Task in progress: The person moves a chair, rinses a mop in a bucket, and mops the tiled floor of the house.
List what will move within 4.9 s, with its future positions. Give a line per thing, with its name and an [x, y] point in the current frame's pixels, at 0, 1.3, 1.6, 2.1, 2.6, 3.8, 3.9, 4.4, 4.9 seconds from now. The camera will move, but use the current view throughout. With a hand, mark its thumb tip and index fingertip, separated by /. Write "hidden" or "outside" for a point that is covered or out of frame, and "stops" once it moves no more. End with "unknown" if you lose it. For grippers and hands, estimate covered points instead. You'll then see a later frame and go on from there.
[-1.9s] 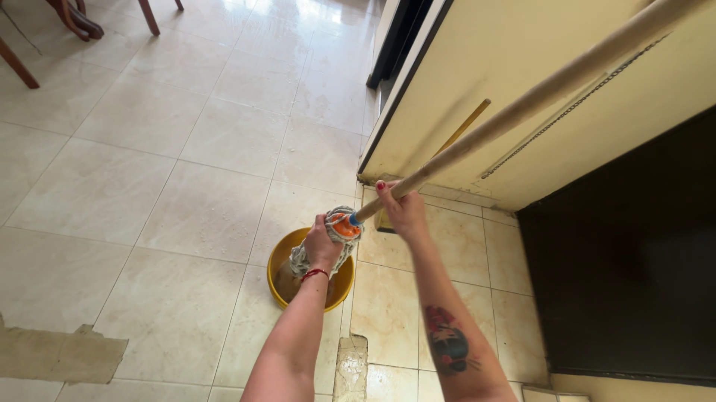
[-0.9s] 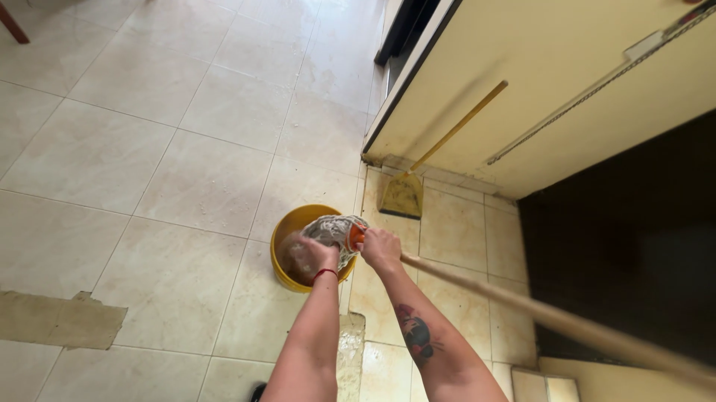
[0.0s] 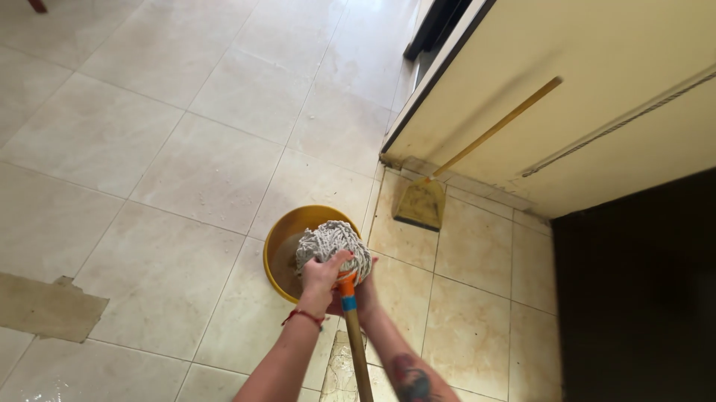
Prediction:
string mop with wooden handle: [338, 248] [365, 249] [341, 250] [342, 237] [343, 239] [348, 233] [341, 232] [342, 229] [341, 247]
left hand: [347, 252]/[339, 256] [332, 195]/[342, 195] [337, 191]/[330, 184] [330, 187]/[325, 186] [328, 183]/[314, 172] [310, 168]/[312, 162] [310, 160]/[311, 155] [342, 175]/[341, 174] [344, 184]/[341, 175]
right hand: [369, 257]/[322, 270] [340, 229]/[324, 227] [337, 235]/[326, 231] [340, 228]/[332, 223] [368, 210]/[338, 210] [357, 233]/[345, 227] [356, 236]/[345, 230] [310, 251]/[314, 239] [360, 221]/[346, 221]

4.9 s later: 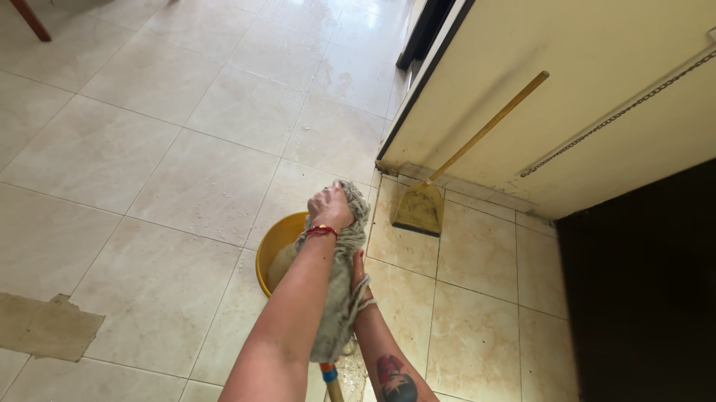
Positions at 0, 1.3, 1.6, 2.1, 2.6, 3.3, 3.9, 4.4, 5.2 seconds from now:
string mop with wooden handle: [339, 279] [343, 273] [340, 289] [341, 288] [346, 277] [337, 287] [340, 282] [346, 265] [346, 231]
left hand: [341, 208]/[337, 198] [343, 189]/[339, 179] [350, 207]/[335, 200] [357, 218]/[339, 207] [334, 193]/[342, 187] [355, 210]/[341, 206] [365, 204]/[337, 191] [349, 248]/[343, 214] [354, 203]/[321, 174]
right hand: [361, 248]/[345, 247] [355, 240]/[352, 235] [344, 247]/[340, 241] [343, 238]/[341, 230] [356, 242]/[341, 240] [342, 241]/[335, 242] [339, 243]/[336, 232] [348, 210]/[355, 195] [325, 254]/[342, 219]

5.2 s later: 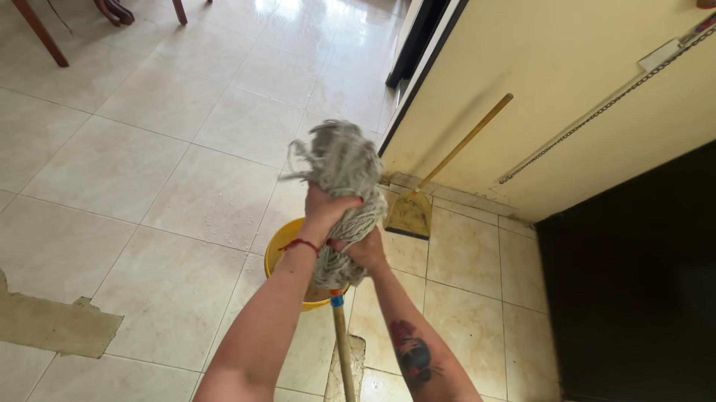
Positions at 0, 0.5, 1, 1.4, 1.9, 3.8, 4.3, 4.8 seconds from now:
string mop with wooden handle: [349, 223] [355, 223] [350, 229] [363, 210] [354, 209] [254, 193] [207, 218] [192, 267]
left hand: [358, 197]/[327, 170] [362, 202]/[322, 177] [361, 214]/[306, 169] [368, 178]/[338, 146] [359, 177]/[325, 128] [219, 185]/[242, 174] [238, 178]/[250, 176] [223, 167]/[233, 159]
right hand: [329, 245]/[344, 214] [329, 242]/[343, 209] [338, 246]/[349, 211] [399, 233]/[362, 216] [322, 223]/[338, 206] [254, 182]/[279, 199] [244, 205]/[243, 189] [229, 184]/[225, 174]

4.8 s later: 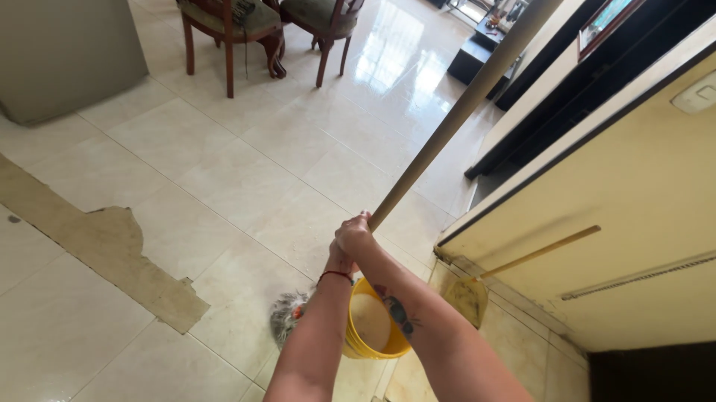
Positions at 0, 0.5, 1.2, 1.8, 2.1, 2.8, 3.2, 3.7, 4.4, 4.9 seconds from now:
string mop with wooden handle: [294, 315] [281, 321] [258, 308] [285, 323] [322, 266] [325, 239] [325, 218] [312, 180] [296, 105] [275, 45]
left hand: [342, 228]/[351, 222] [338, 218]/[331, 219] [333, 216]/[323, 209] [346, 220]/[336, 218] [406, 170]/[383, 165] [438, 195]/[428, 197] [420, 203]/[410, 199] [389, 184]/[386, 184] [334, 139]/[331, 144] [340, 86]/[338, 90]
right hand: [348, 246]/[346, 235] [329, 248]/[333, 240] [334, 219]/[335, 192] [340, 182]/[344, 204] [418, 109]/[421, 137] [452, 160]/[449, 186] [428, 184]/[425, 195] [386, 177]/[390, 187] [330, 115]/[330, 127] [345, 64]/[342, 72]

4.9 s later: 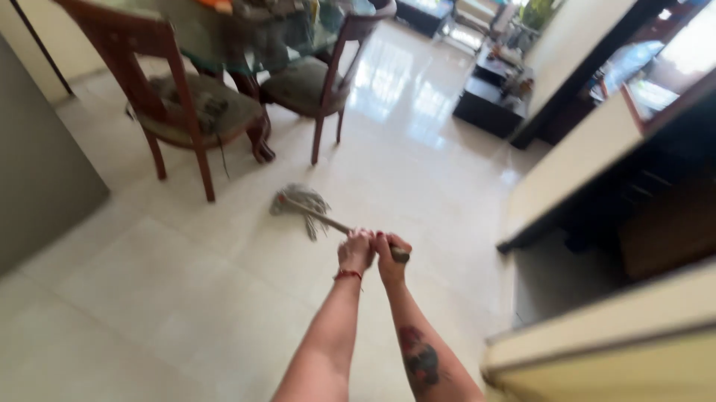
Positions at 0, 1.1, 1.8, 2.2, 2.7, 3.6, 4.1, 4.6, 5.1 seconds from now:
string mop with wooden handle: [293, 204] [303, 123] [326, 209] [288, 176] [295, 193] [277, 175] [358, 177] [387, 172] [388, 152]
left hand: [374, 240]/[371, 241] [345, 190]/[343, 177] [451, 170]/[444, 176] [377, 224]/[374, 221] [391, 169]/[384, 174] [378, 189]/[386, 181] [401, 202]/[402, 196] [467, 195]/[460, 197] [495, 191]/[488, 194]
right hand: [383, 236]/[378, 246] [339, 182]/[344, 186] [488, 124]/[484, 138] [396, 221]/[391, 223] [397, 148]/[398, 156] [400, 174]/[399, 182] [406, 205]/[403, 207] [471, 167]/[470, 183] [508, 170]/[501, 186]

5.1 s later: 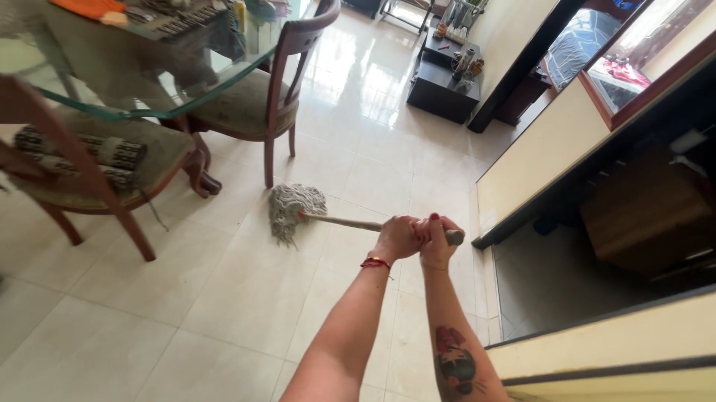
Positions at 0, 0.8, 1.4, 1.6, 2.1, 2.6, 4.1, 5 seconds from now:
string mop with wooden handle: [298, 212] [308, 142] [320, 130] [320, 125] [350, 169] [366, 155] [406, 181] [409, 190]
left hand: [427, 234]/[421, 236] [405, 153]/[398, 156] [362, 179]/[360, 169] [380, 183]/[375, 175] [436, 188]/[424, 191] [387, 243]/[388, 224] [490, 249]/[481, 244] [428, 295]/[434, 267]
right hand: [434, 216]/[430, 235] [410, 133]/[405, 143] [358, 165]/[359, 172] [378, 171]/[377, 176] [448, 156]/[450, 170] [385, 233]/[391, 237] [499, 235]/[497, 240] [433, 283]/[442, 292]

